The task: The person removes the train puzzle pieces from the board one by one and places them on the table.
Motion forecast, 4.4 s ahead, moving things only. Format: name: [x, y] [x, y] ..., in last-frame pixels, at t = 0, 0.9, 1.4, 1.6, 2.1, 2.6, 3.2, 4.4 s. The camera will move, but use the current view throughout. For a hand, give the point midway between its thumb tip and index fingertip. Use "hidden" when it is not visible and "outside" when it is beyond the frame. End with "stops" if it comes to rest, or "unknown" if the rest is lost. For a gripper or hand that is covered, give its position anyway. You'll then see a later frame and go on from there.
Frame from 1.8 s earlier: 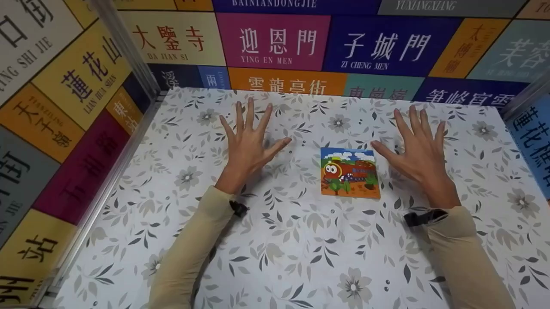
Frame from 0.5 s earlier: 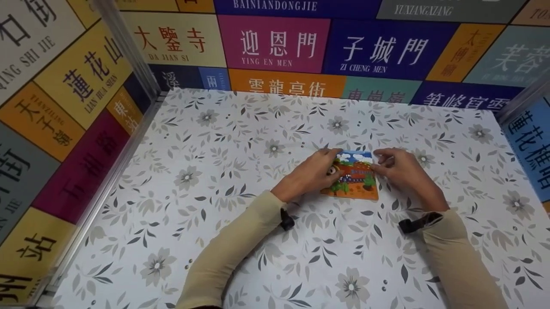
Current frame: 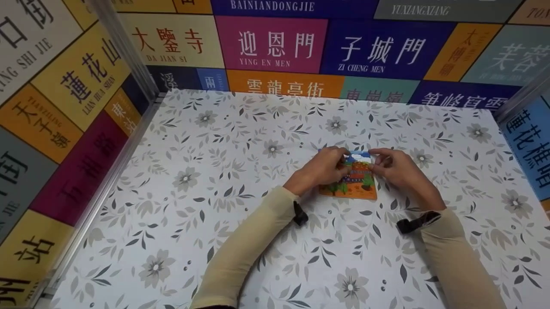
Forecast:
left hand: [355, 158] [362, 158] [364, 159] [364, 160] [370, 160] [373, 158] [371, 159] [364, 152]

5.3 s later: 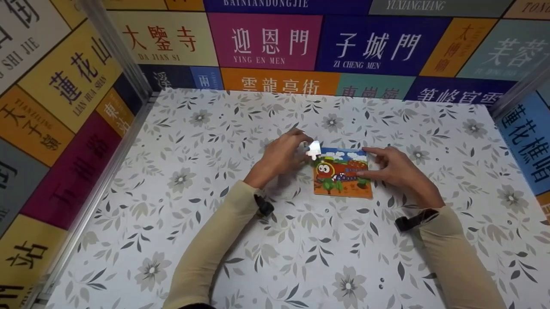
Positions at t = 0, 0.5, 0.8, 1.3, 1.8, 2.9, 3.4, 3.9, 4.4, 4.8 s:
puzzle corner piece with cloud and red-brown tab: [314, 150] [303, 154] stops
left hand: [316, 146] [308, 150] [307, 151] [306, 152] [308, 148] [340, 153] [341, 155] [343, 156] [346, 158] [348, 157]

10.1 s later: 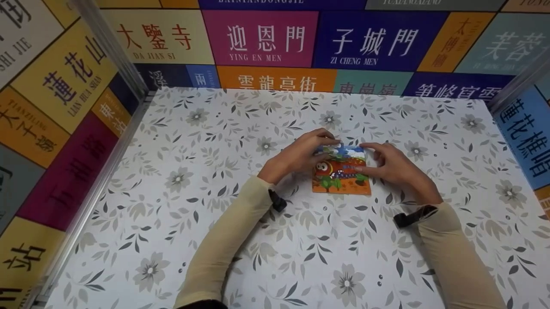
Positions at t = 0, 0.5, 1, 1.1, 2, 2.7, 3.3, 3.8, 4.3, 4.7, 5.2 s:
puzzle edge piece with cloud, sky and green hill: [333, 150] [317, 147] [302, 148] [297, 149] [285, 149] [280, 152] stops
left hand: [341, 146] [326, 142] [310, 143] [307, 143] [292, 143] [287, 148] [287, 150] [286, 150] [285, 146] [300, 145] [318, 150]

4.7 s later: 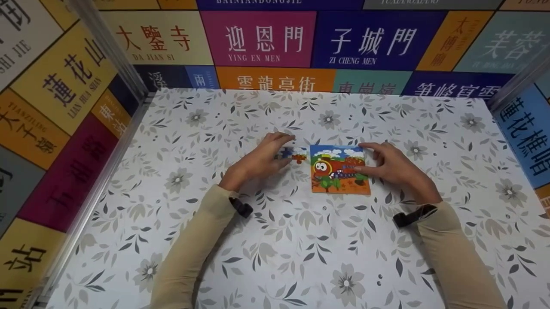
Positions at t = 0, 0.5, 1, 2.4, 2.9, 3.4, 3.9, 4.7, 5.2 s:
puzzle corner piece with sky and yellow-green patch: [320, 153] [320, 153] [320, 153] [323, 152] [323, 152] [323, 152] [322, 152] [316, 146] [299, 142]
left hand: [299, 145] [317, 150] [328, 151] [334, 148] [332, 149] [332, 151] [329, 155] [323, 144] [306, 140]

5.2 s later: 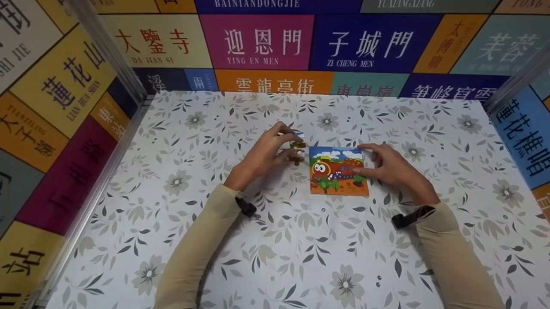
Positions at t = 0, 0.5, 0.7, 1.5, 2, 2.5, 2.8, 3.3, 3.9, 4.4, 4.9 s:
puzzle corner piece with sky and yellow-green patch: [297, 144] [281, 142] [275, 143] [262, 150] [262, 154] stops
left hand: [304, 142] [288, 144] [283, 144] [269, 151] [266, 154] [267, 155] [268, 155] [279, 152] [319, 164] [346, 168] [352, 165]

